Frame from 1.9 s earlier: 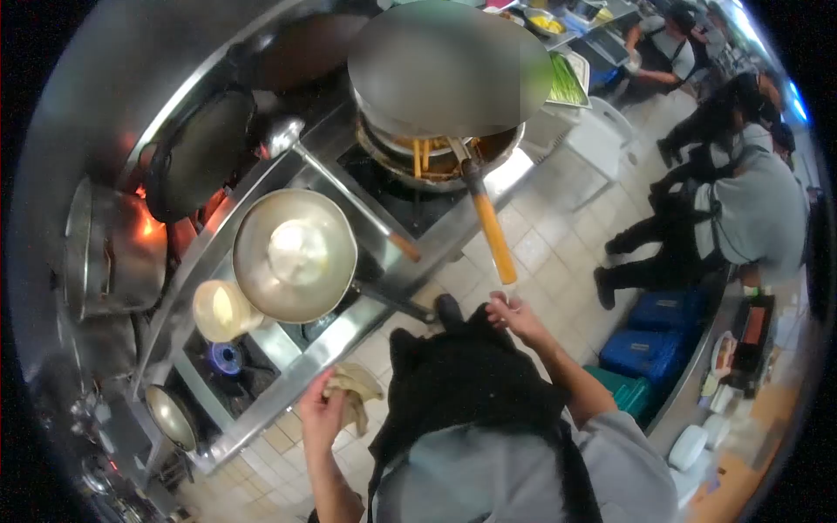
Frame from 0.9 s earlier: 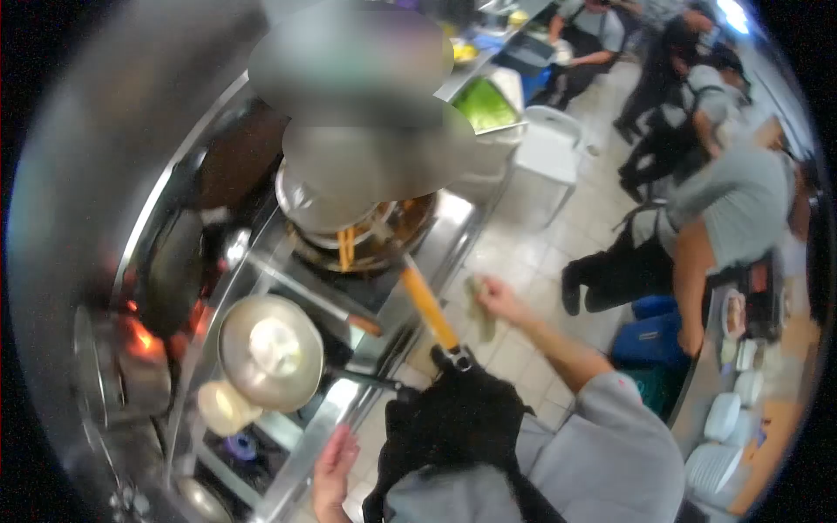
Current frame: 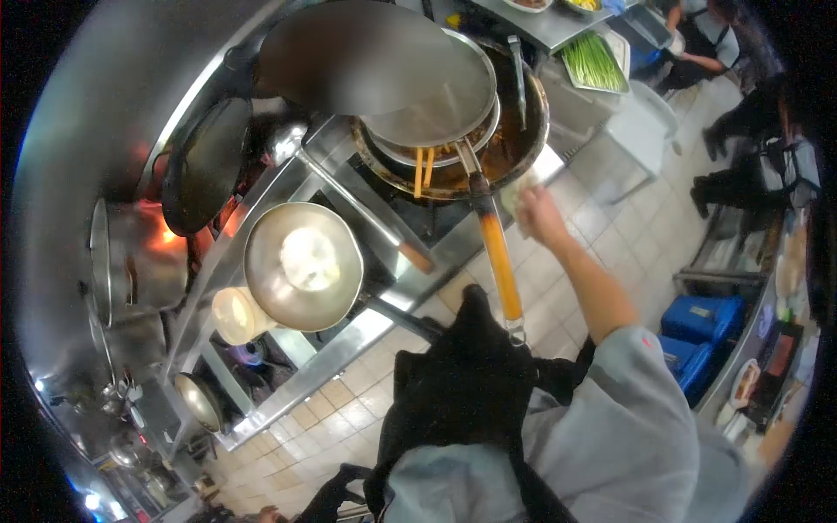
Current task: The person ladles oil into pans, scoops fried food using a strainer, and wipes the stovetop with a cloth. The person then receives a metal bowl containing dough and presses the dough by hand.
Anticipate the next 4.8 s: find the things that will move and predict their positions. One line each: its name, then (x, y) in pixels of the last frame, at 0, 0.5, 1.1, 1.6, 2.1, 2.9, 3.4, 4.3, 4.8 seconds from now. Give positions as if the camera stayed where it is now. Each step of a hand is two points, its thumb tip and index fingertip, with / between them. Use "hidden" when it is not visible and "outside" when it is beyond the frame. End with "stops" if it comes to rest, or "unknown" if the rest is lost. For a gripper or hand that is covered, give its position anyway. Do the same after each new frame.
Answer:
beige cleaning cloth: (518, 199) (458, 267) (503, 315) (491, 370) (373, 417) (314, 359) stops
left hand: (392, 466)/(386, 454) (382, 436)/(374, 424) (414, 433)/(405, 426) (409, 447)/(400, 439) (395, 460)/(391, 454) (393, 468)/(392, 463) (386, 461)/(383, 455) (382, 468)/(381, 462) (380, 469)/(378, 463)
right hand: (520, 209)/(517, 194) (474, 281)/(469, 269) (509, 303)/(511, 304) (491, 356)/(491, 356) (370, 417)/(371, 404) (339, 374)/(318, 359) stops

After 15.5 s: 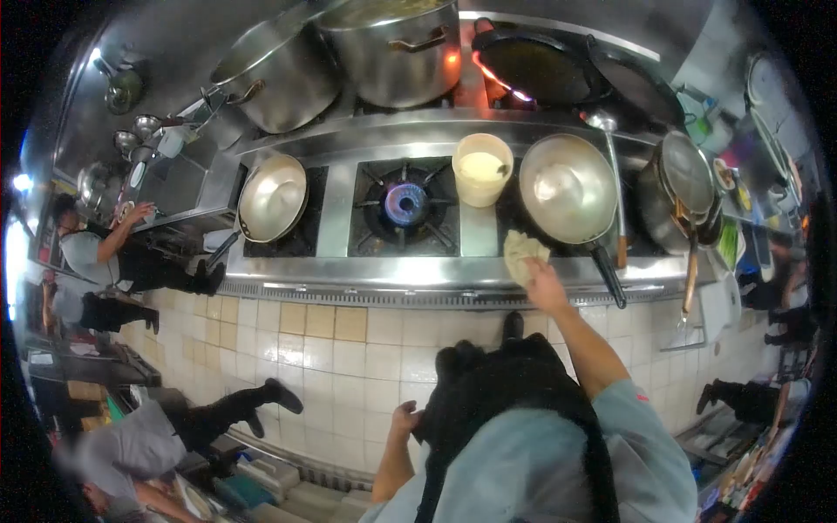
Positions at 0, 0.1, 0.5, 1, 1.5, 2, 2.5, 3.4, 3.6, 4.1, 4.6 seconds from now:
beige cleaning cloth: (523, 255) (523, 255) (523, 255) (523, 255) (523, 257) (524, 258) (529, 259) (545, 254) stops
small metal bowl of dough: hidden hidden hidden (198, 500) (198, 500) (292, 423) (321, 390) (555, 322) (575, 295) (653, 223) (688, 188)
left hand: (423, 411)/(413, 402) (423, 411)/(414, 402) (423, 409)/(413, 400) (342, 418)/(346, 417) (305, 467)/(318, 444) (281, 458)/(273, 431) (317, 410)/(323, 385) (594, 325)/(592, 298) (605, 293)/(606, 271) (667, 215)/(666, 205) (685, 182)/(681, 175)
right hand: (534, 281)/(529, 259) (534, 282)/(529, 258) (533, 282)/(528, 259) (531, 283)/(524, 259) (537, 282)/(527, 259) (535, 284)/(524, 262) (565, 289)/(557, 266) (692, 280)/(705, 257) (699, 284)/(711, 255) (730, 274)/(731, 248) (739, 194)/(733, 178)

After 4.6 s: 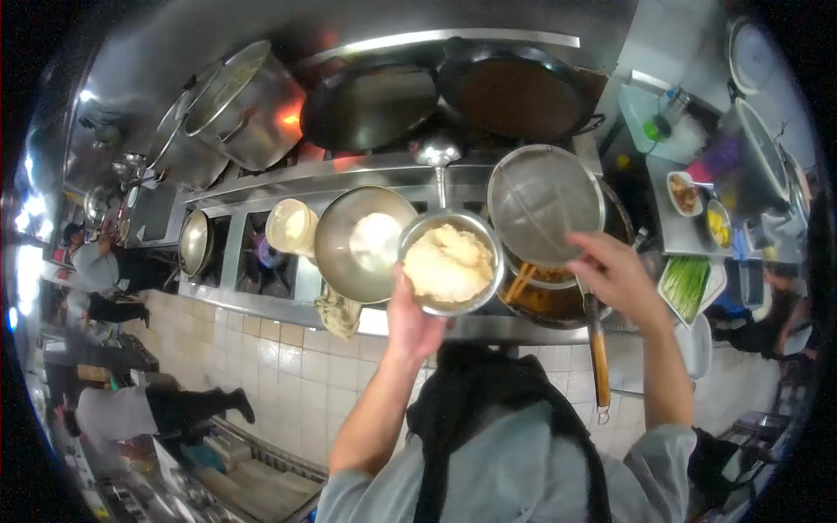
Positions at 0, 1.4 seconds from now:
small metal bowl of dough: (451, 263) (492, 166)
left hand: (398, 266)/(429, 247) (456, 164)/(484, 162)
right hand: (577, 272)/(574, 239) (497, 168)/(484, 150)

